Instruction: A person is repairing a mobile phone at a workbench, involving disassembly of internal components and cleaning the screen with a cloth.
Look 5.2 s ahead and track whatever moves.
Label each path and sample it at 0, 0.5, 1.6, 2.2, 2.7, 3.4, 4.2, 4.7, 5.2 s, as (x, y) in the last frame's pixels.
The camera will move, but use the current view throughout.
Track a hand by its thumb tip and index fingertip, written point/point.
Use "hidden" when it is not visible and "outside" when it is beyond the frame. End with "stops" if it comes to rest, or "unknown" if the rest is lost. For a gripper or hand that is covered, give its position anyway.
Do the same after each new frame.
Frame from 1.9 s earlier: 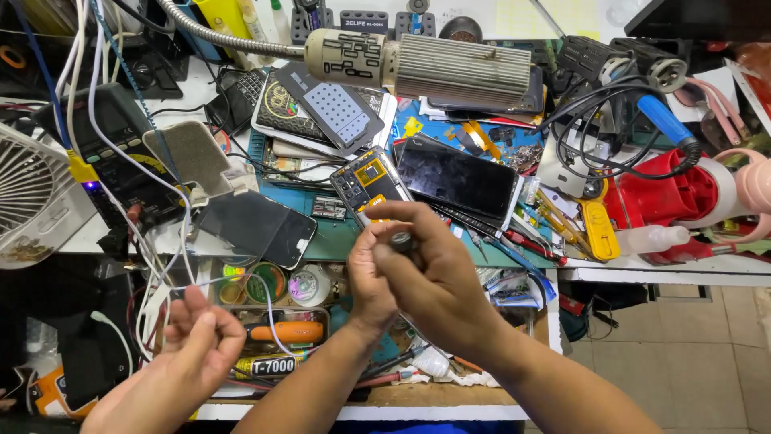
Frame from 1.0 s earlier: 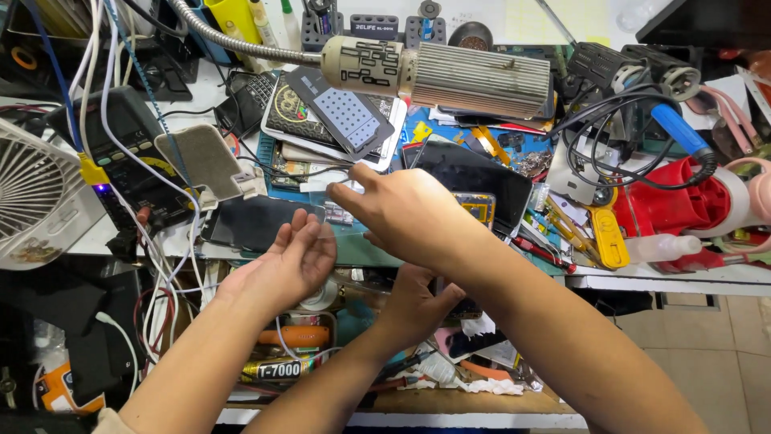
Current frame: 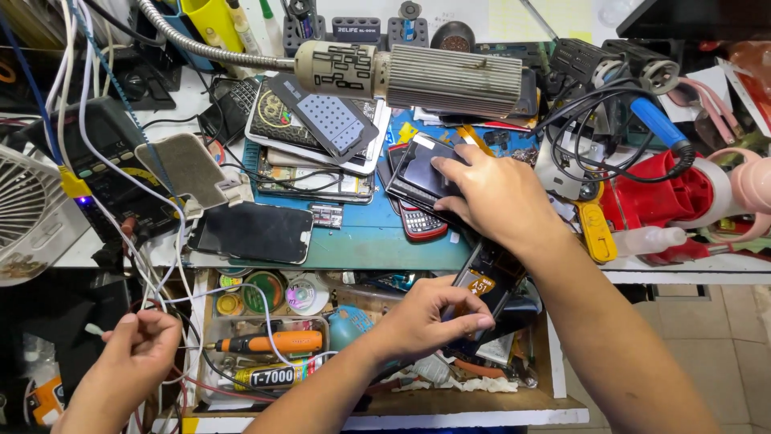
opened smartphone with orange A51 flex cable: (484, 289) hidden hidden hidden (492, 289) (446, 261) (421, 238) stops
clear screen protector film: (434, 166) (448, 173) (445, 172) (446, 180) (321, 312) hidden hidden hidden hidden
left hand: (488, 322)/(489, 324) (497, 350)/(504, 325) (495, 343)/(479, 342) (486, 335)/(467, 335) (272, 336)/(276, 316) (450, 284)/(447, 287) (405, 256)/(413, 270) stops
right hand: (439, 207)/(438, 161) (426, 245)/(453, 191) (428, 233)/(450, 190) (461, 224)/(452, 222) (338, 335)/(346, 327) (353, 391)/(383, 398) (503, 280)/(495, 259) (490, 272)/(486, 257) (487, 271)/(483, 259)

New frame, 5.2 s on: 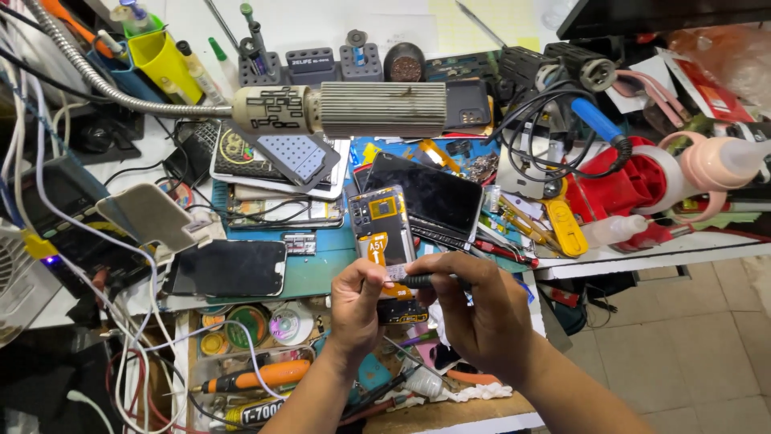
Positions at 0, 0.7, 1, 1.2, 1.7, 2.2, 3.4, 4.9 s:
opened smartphone with orange A51 flex cable: (388, 251) (377, 245) (357, 240) (352, 239) (354, 236) (345, 234) (318, 242) (320, 242)
precision screwdriver: (431, 282) (433, 275) (441, 280) (437, 282) (402, 293) hidden hidden (485, 111)
left hand: (372, 274)/(384, 288) (387, 274)/(394, 278) (341, 265)/(374, 235) (330, 266)/(369, 231) (331, 270)/(370, 231) (326, 267)/(345, 220) (299, 288)/(309, 227) (307, 291)/(304, 235)
right hand: (439, 283)/(434, 271) (429, 277)/(435, 261) (435, 286)/(444, 267) (435, 286)/(444, 270) (403, 302)/(406, 285) (390, 321)/(365, 305) (376, 310)/(359, 283) (479, 114)/(472, 108)

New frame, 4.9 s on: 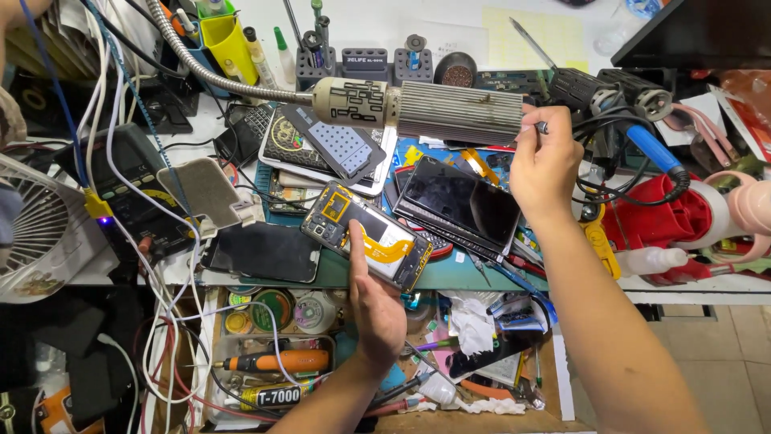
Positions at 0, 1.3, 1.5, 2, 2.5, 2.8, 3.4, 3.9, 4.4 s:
opened smartphone with orange A51 flex cable: (367, 236) (373, 238) (380, 239) (395, 242) (397, 243) (407, 245) (432, 250) (424, 250) (397, 239)
precision screwdriver: (541, 128) (529, 148) (494, 212) (472, 254) (478, 259) (489, 256) (485, 255) (491, 247) (471, 284)
left hand: (354, 282)/(350, 227) (376, 264)/(372, 223) (387, 259)/(395, 230) (407, 263)/(419, 256) (408, 265)/(419, 262) (422, 267)/(436, 272) (453, 285)/(456, 287) (441, 276)/(449, 273) (401, 264)/(412, 262)
right hand: (533, 131)/(528, 124) (529, 141)/(530, 137) (510, 210)/(516, 205) (489, 253)/(496, 250) (493, 257)/(498, 251) (504, 252)/(501, 235) (485, 260)/(499, 198) (471, 262)/(507, 212) (452, 295)/(485, 274)

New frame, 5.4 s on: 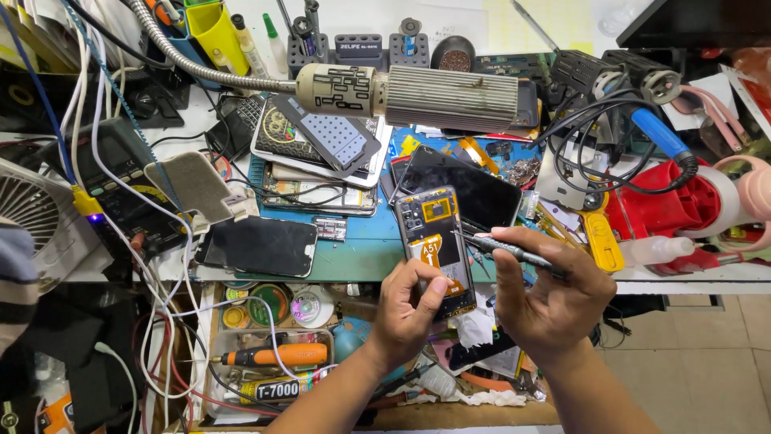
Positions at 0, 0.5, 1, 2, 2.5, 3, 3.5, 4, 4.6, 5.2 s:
opened smartphone with orange A51 flex cable: (435, 252) (454, 271) (459, 278) (466, 289) (472, 291) (466, 283) (450, 271) (450, 271) (451, 272) (446, 268)
precision screwdriver: (511, 251) (492, 231) (492, 231) (490, 232) (495, 238) (529, 249) (517, 270) (508, 274) (512, 272) (531, 245)
left hand: (440, 283)/(444, 290) (459, 300)/(462, 309) (467, 307)/(465, 312) (477, 319)/(474, 322) (481, 324)/(476, 328) (463, 303)/(469, 309) (452, 293)/(460, 297) (453, 293)/(459, 298) (456, 300)/(461, 299) (458, 302)/(411, 227)
right hand: (500, 255)/(536, 245) (481, 233)/(493, 227) (470, 245)/(472, 209) (493, 238)/(509, 222) (493, 244)/(506, 228) (517, 262)/(576, 210) (510, 279)/(547, 219) (505, 282)/(540, 221) (503, 280)/(536, 220) (515, 252)/(561, 229)

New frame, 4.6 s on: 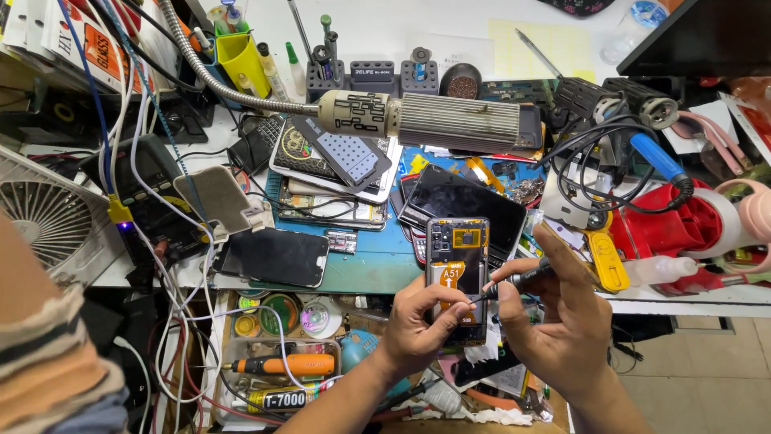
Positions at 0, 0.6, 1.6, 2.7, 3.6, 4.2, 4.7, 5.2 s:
opened smartphone with orange A51 flex cable: (458, 281) (453, 277) (458, 283) (464, 289) (438, 267) (383, 264) (366, 254) (383, 256)
precision screwdriver: (516, 280) (534, 254) (526, 227) (527, 236) (556, 235) stops
iridescent phone back cover with grey inner side: (341, 152) (341, 152) (341, 152) (341, 152) (341, 152) (341, 152) (359, 155) (378, 241)
left hand: (462, 308)/(467, 307) (464, 310)/(419, 238) (475, 325)/(420, 244) (482, 331)/(424, 245) (445, 288)/(393, 229) (367, 277)/(354, 244) (346, 269)/(333, 235) (349, 266)/(344, 221)
right hand: (507, 287)/(538, 231) (518, 261)/(561, 239) (538, 226)/(554, 192) (538, 233)/(549, 212) (549, 240)/(557, 213) (410, 186)/(417, 161) (374, 171)/(372, 144) (414, 274)/(391, 242)

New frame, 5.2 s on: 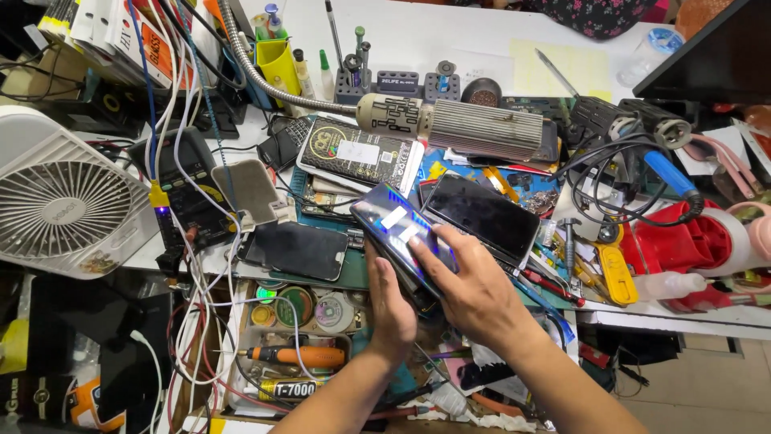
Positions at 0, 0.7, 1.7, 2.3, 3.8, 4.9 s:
opened smartphone with orange A51 flex cable: (405, 256) (406, 255) (434, 266) (412, 277) (378, 159) (378, 159)
iridescent phone back cover with grey inner side: (406, 237) (403, 245) (439, 264) hidden hidden hidden
left hand: (375, 262)/(370, 220) (385, 259)/(382, 222) (418, 272)/(413, 238) (399, 255)/(424, 218) (526, 270)/(510, 272) (351, 203)/(420, 183)
right hand: (436, 273)/(416, 241) (455, 290)/(415, 255) (474, 282)/(469, 256) (411, 318)/(428, 289) (431, 310)/(411, 290) (518, 272)/(518, 248)

